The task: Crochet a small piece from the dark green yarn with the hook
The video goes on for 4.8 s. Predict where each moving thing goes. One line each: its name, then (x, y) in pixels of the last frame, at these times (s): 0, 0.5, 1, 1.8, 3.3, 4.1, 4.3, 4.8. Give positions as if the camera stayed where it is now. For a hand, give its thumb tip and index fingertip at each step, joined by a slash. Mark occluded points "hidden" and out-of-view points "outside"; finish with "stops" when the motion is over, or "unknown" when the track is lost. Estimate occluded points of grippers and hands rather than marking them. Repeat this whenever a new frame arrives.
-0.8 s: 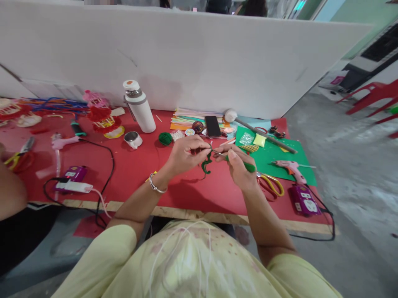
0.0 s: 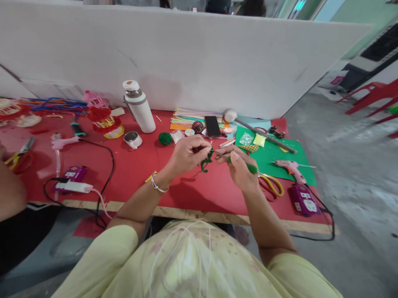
green-handled crochet hook: (245, 166) (245, 160) (241, 164) (238, 165) (237, 157) (236, 152) (235, 150) (218, 145)
dark green crocheted yarn piece: (206, 160) (207, 159) (206, 160) (206, 158) (209, 154) (210, 150) (212, 149) (205, 142)
left hand: (209, 148)/(209, 155) (209, 146)/(208, 152) (208, 145)/(205, 149) (209, 146)/(208, 149) (211, 137)/(216, 144) (217, 136)/(220, 127) (217, 137)/(218, 126) (209, 131)/(209, 121)
right hand: (232, 154)/(218, 160) (233, 147)/(221, 151) (231, 151)/(215, 158) (230, 152)/(214, 159) (236, 146)/(220, 153) (232, 140)/(217, 145) (229, 137)/(215, 142) (209, 140)/(207, 138)

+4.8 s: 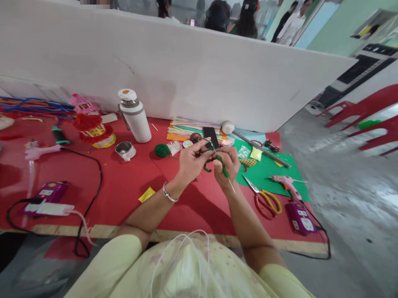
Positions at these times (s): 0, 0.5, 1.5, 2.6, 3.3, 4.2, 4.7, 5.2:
green-handled crochet hook: (223, 167) (224, 168) (232, 175) (228, 166) (222, 164) (229, 156) (228, 157) (229, 160)
dark green crocheted yarn piece: (208, 162) (208, 165) (195, 174) (198, 167) (198, 166) (198, 165) stops
left hand: (213, 152)/(213, 140) (214, 159)/(216, 152) (203, 166)/(203, 163) (205, 156)/(202, 152) (204, 154)/(203, 155) (203, 151)/(204, 155) (204, 151)/(204, 156) (203, 148)/(203, 152)
right hand: (214, 162)/(210, 157) (209, 171)/(216, 164) (216, 176)/(218, 170) (215, 155)/(208, 154) (207, 155)/(204, 156) (207, 153)/(214, 150) (209, 153)/(214, 152) (233, 146)/(219, 152)

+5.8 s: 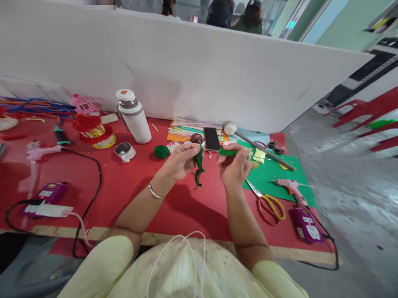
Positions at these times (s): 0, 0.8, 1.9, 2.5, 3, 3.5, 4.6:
green-handled crochet hook: (229, 152) (228, 152) (227, 151) (224, 149) (219, 148) (216, 161) (217, 155)
dark green crocheted yarn piece: (199, 167) (197, 163) (196, 163) (197, 161) (198, 163) (194, 158) (194, 165)
left hand: (202, 148)/(200, 150) (201, 146)/(198, 148) (201, 146)/(198, 149) (202, 147)/(199, 145) (203, 150)/(198, 146) (197, 146)/(196, 142) (199, 152)/(198, 145)
right hand: (249, 147)/(225, 149) (245, 148)/(223, 148) (244, 146)/(223, 148) (234, 140)/(219, 145) (225, 141)/(214, 145) (203, 155)/(202, 153) (210, 153)/(205, 148)

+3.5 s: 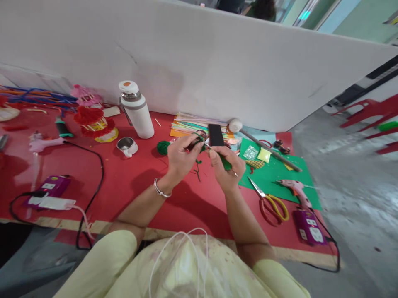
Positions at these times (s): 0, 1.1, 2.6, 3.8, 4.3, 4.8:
green-handled crochet hook: (224, 161) (225, 154) (238, 163) (239, 152) (239, 151) (233, 154)
dark green crocheted yarn piece: (199, 156) (200, 164) (191, 167) (196, 164) (197, 160) (198, 160)
left hand: (203, 143)/(202, 139) (206, 150)/(205, 143) (202, 154)/(200, 157) (204, 153)/(205, 153) stops
right hand: (210, 153)/(209, 151) (217, 152)/(212, 146) (222, 166)/(218, 159) (237, 146)/(225, 146) (237, 145)/(225, 145) (222, 150)/(217, 148)

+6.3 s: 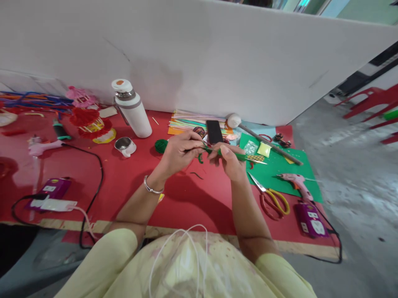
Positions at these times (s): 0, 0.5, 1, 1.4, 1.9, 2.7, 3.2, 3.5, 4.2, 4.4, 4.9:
green-handled crochet hook: (231, 154) (234, 152) (229, 152) (229, 156) (219, 160) (225, 155) (224, 156) (225, 159) (228, 163) (231, 164) (228, 154)
dark green crocheted yarn piece: (201, 155) (202, 152) (208, 156) (206, 157) (205, 151) (198, 156) (199, 156) (197, 166) (193, 167) (193, 166) (204, 160)
left hand: (208, 150)/(207, 151) (194, 146)/(202, 143) (207, 151)/(211, 136) (208, 149)/(209, 132) (206, 147)/(206, 137) (204, 145)/(203, 136) (201, 150)/(203, 141) (200, 152)/(203, 145) (195, 155)/(200, 151) (195, 157)/(200, 153) (206, 149)/(206, 146)
right hand: (221, 146)/(211, 158) (227, 139)/(217, 153) (221, 145)/(212, 154) (218, 144)/(210, 157) (209, 150)/(206, 155) (218, 144)/(206, 154) (212, 155)/(203, 156) (210, 163)/(203, 151) (212, 164)/(205, 156) (214, 165)/(205, 160) (215, 147)/(204, 155)

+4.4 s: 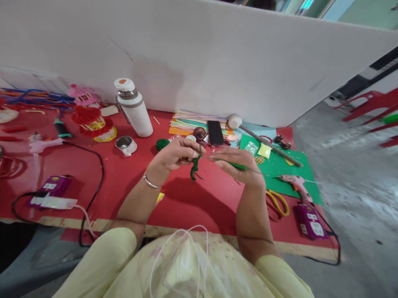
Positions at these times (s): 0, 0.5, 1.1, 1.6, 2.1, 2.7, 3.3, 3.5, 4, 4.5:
green-handled crochet hook: (233, 164) (230, 154) (227, 154) (227, 155) (231, 150) (227, 150) (228, 153) (232, 154) (235, 155) (233, 162)
dark green crocheted yarn piece: (195, 166) (206, 160) (207, 165) (203, 160) (205, 163) (205, 162) (206, 164) (205, 165) (206, 163) (208, 160)
left hand: (197, 157)/(202, 153) (207, 149)/(208, 146) (206, 147)/(207, 146) (200, 143)/(204, 144) (204, 153)/(204, 154) (207, 154)/(205, 154) (204, 155)/(202, 156) (204, 155)/(202, 156) (202, 154)/(202, 157) (202, 152)/(201, 155)
right hand: (216, 165)/(207, 160) (217, 147)/(206, 155) (217, 143)/(207, 152) (216, 144)/(209, 153) (223, 139)/(217, 147) (221, 140)/(215, 149) (219, 145)/(214, 153) (219, 148)/(214, 155) (220, 149)/(214, 156) (217, 151)/(210, 163)

